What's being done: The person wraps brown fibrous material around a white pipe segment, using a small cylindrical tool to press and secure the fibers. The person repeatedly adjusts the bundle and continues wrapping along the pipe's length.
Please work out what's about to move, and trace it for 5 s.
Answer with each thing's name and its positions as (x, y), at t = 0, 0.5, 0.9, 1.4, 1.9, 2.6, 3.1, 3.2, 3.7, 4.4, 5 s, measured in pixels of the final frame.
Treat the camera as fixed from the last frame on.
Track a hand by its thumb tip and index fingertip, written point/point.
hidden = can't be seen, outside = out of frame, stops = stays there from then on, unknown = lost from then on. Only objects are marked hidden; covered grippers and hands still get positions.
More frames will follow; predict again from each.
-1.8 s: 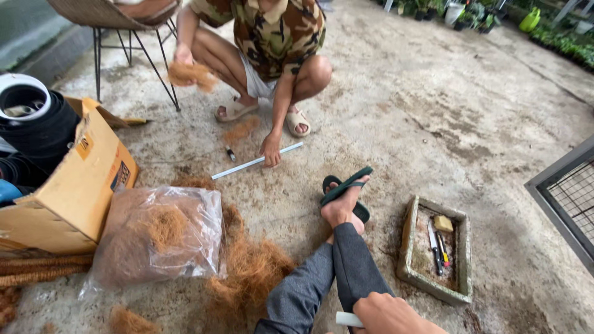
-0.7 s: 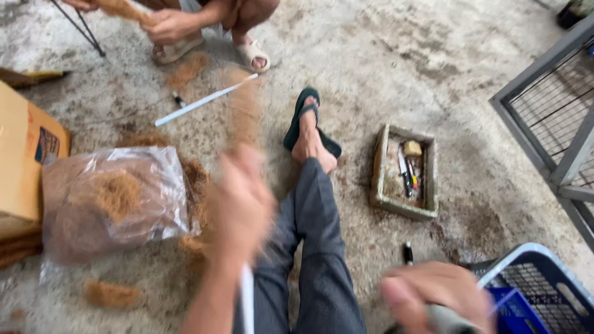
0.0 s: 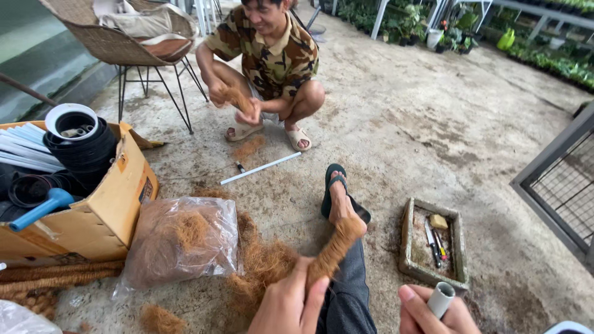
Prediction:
white pipe wrapped in brown coir fiber: (325, 264) (326, 276) (337, 275) (331, 272) (340, 281) (255, 294) (266, 312) (272, 308) (291, 318) (281, 321) (274, 323)
short pipe spool with black thread: (436, 308) (437, 286) (430, 261) (391, 272) (355, 333) (353, 329) (426, 332) (428, 330) (424, 306) (415, 311) (410, 262)
left hand: (317, 278)/(316, 268) (330, 291)/(320, 269) (340, 290)/(320, 269) (333, 288)/(315, 270) (327, 297)/(320, 276) (258, 301)/(258, 301) (282, 311)/(279, 316) (286, 312)/(283, 318) (292, 324)/(291, 328) (283, 326)/(282, 331) (278, 327)/(278, 328)
right hand: (402, 291)/(401, 308) (389, 284)/(371, 284) (377, 265)/(354, 263) (375, 247)/(352, 264) (337, 319)/(325, 291) (352, 312)/(353, 327) (417, 326)/(432, 321) (424, 324)/(437, 320) (426, 283)/(421, 280) (405, 292)/(411, 293) (402, 257)/(413, 258)

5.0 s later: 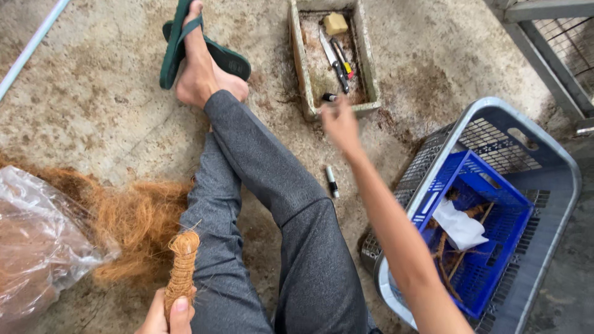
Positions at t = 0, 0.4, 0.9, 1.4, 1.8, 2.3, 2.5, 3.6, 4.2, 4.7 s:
white pipe wrapped in brown coir fiber: (180, 284) (207, 271) (201, 301) (179, 306) (182, 296) (207, 237) (195, 214) (332, 101) (338, 236) (200, 315)
short pipe spool with black thread: (329, 97) (358, 113) stops
left hand: (185, 290)/(189, 282) (207, 291)/(208, 278) (204, 317)/(202, 308) (189, 323)/(179, 313) (191, 311)/(162, 304) (212, 259)/(186, 254) (208, 229)/(179, 235) (366, 127)/(313, 123) (338, 281)/(323, 203) (300, 294)/(304, 269)
right hand: (320, 108)/(333, 101) (296, 216)/(311, 187) (225, 316)/(221, 288) (214, 319)/(214, 301) (202, 323)/(197, 318) (222, 251)/(223, 265) (242, 223)/(240, 234) (356, 110)/(336, 135) (303, 214)/(315, 210) (334, 235)/(342, 225)

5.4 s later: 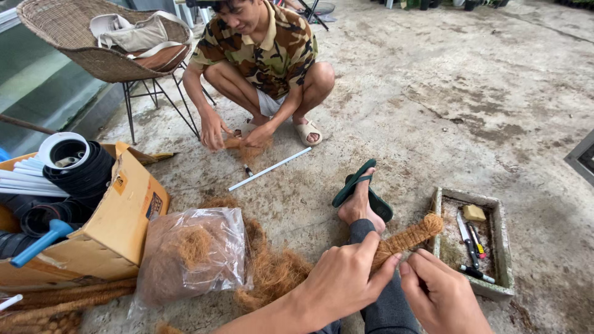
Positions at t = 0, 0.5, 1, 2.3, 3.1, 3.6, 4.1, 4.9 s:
white pipe wrapped in brown coir fiber: (388, 249) (385, 243) (352, 244) (390, 237) (371, 248) (367, 248) (361, 252) (361, 271)
left hand: (396, 260)/(373, 252) (388, 255)/(376, 255) (356, 252)/(358, 257) (393, 244)/(391, 246) (378, 259)/(376, 256) (369, 260)/(369, 259) (360, 264)/(373, 263) (364, 282)/(367, 283)
right hand: (403, 271)/(412, 277) (397, 264)/(400, 273) (364, 257)/(366, 271) (402, 252)/(408, 245) (393, 258)/(396, 260) (381, 264)/(386, 253) (371, 264)/(373, 261) (372, 281)/(367, 268)

